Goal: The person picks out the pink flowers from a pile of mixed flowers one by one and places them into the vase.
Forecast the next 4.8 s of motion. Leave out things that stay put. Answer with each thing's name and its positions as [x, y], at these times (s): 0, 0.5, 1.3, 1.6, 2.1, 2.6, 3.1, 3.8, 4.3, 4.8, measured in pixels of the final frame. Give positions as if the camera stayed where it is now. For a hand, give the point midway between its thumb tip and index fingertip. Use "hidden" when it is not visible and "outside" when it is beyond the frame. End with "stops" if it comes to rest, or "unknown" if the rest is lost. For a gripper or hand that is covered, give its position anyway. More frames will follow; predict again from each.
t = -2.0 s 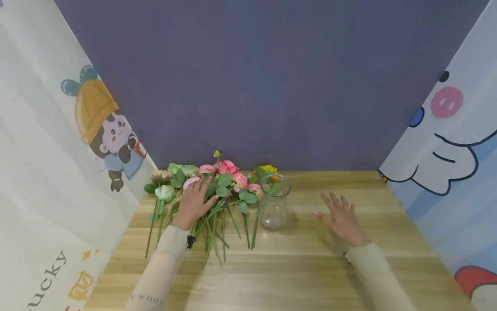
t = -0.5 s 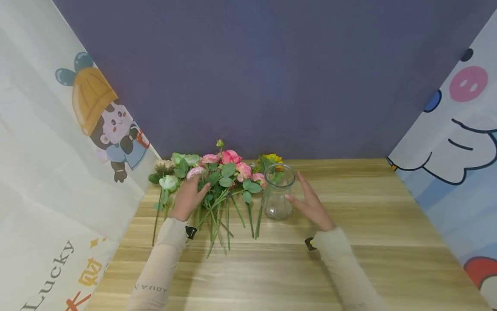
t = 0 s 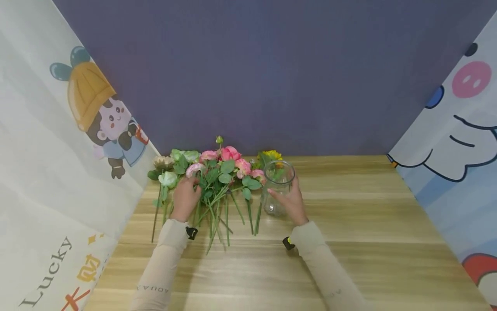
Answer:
deep pink rose: [227, 158] [227, 158] [227, 158] [227, 158] [228, 157] [227, 157] [225, 152] [225, 144] [228, 143] [250, 147]
left hand: [200, 184] [197, 191] [202, 194] [200, 194] [200, 192] [199, 190] [199, 186] [206, 177] [219, 178] [243, 184]
right hand: [283, 179] [278, 180] [278, 181] [278, 180] [278, 181] [278, 180] [279, 181] [281, 183] [293, 187] [287, 191]

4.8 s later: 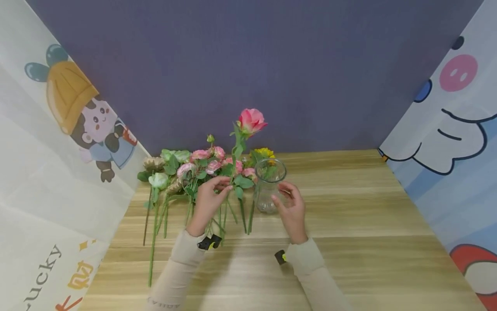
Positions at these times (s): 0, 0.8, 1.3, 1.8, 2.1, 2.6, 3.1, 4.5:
deep pink rose: [240, 146] [274, 154] [280, 154] [285, 151] [291, 149] [298, 145] [311, 139] [341, 109]
left hand: [234, 184] [264, 191] [271, 190] [272, 191] [270, 193] [256, 193] [238, 193] [206, 194]
right hand: [278, 190] [267, 186] [270, 185] [274, 182] [278, 178] [286, 173] [295, 165] [322, 133]

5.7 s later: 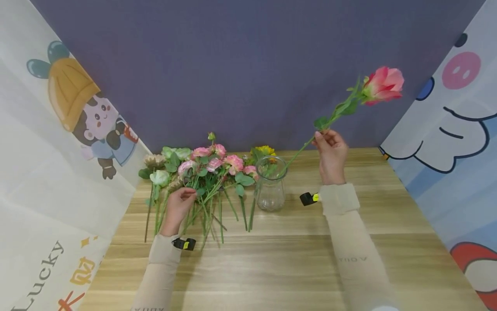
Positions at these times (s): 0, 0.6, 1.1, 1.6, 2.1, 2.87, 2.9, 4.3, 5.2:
deep pink rose: [342, 110] [327, 121] [319, 125] [314, 126] [307, 129] [300, 130] [300, 129] [291, 138] [296, 132]
left hand: [197, 194] [191, 196] [190, 199] stops
right hand: [321, 131] [311, 142] [304, 149] [300, 152] [293, 156] [287, 158] [287, 158] [285, 161] [298, 176]

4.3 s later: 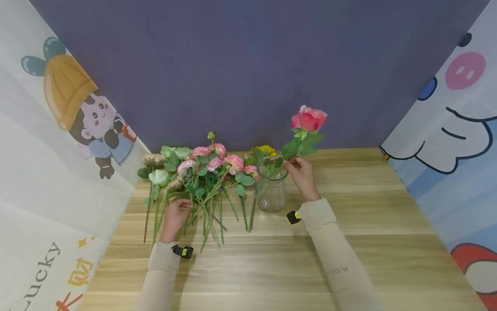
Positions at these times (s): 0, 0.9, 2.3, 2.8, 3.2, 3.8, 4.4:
pink peony sprig with bud: [204, 161] [204, 156] [217, 156] [247, 157] [265, 162] [282, 167] [293, 170]
left hand: [191, 205] [191, 202] [209, 205] [231, 208] [244, 209] [258, 214] [263, 213]
right hand: [287, 161] [300, 177] [292, 197] [284, 198] [275, 198] [274, 191] [281, 187]

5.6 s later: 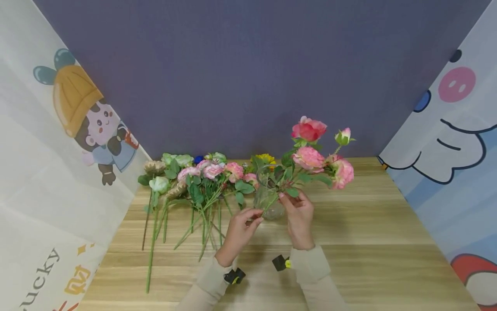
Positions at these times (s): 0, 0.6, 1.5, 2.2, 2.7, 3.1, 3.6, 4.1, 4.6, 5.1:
pink peony sprig with bud: [299, 176] [303, 173] [318, 165] [331, 157] [341, 152] [346, 149] [354, 148] [352, 150] [344, 153] [331, 155]
left hand: [266, 217] [267, 217] [256, 216] [231, 208] [218, 209] [210, 209] [203, 211] stops
right hand: [285, 193] [288, 189] [302, 180] [314, 169] [321, 163] [325, 159] [334, 155] [331, 156] [324, 160] [313, 163]

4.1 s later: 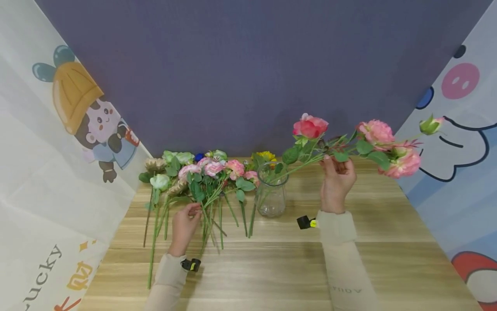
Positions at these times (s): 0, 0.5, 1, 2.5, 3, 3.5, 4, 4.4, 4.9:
pink peony sprig with bud: [353, 148] [345, 151] [332, 153] [313, 160] [309, 161] stops
right hand: [333, 154] [326, 157] [314, 161] [297, 169] [294, 172] [292, 173] [292, 174] [293, 175] [297, 177]

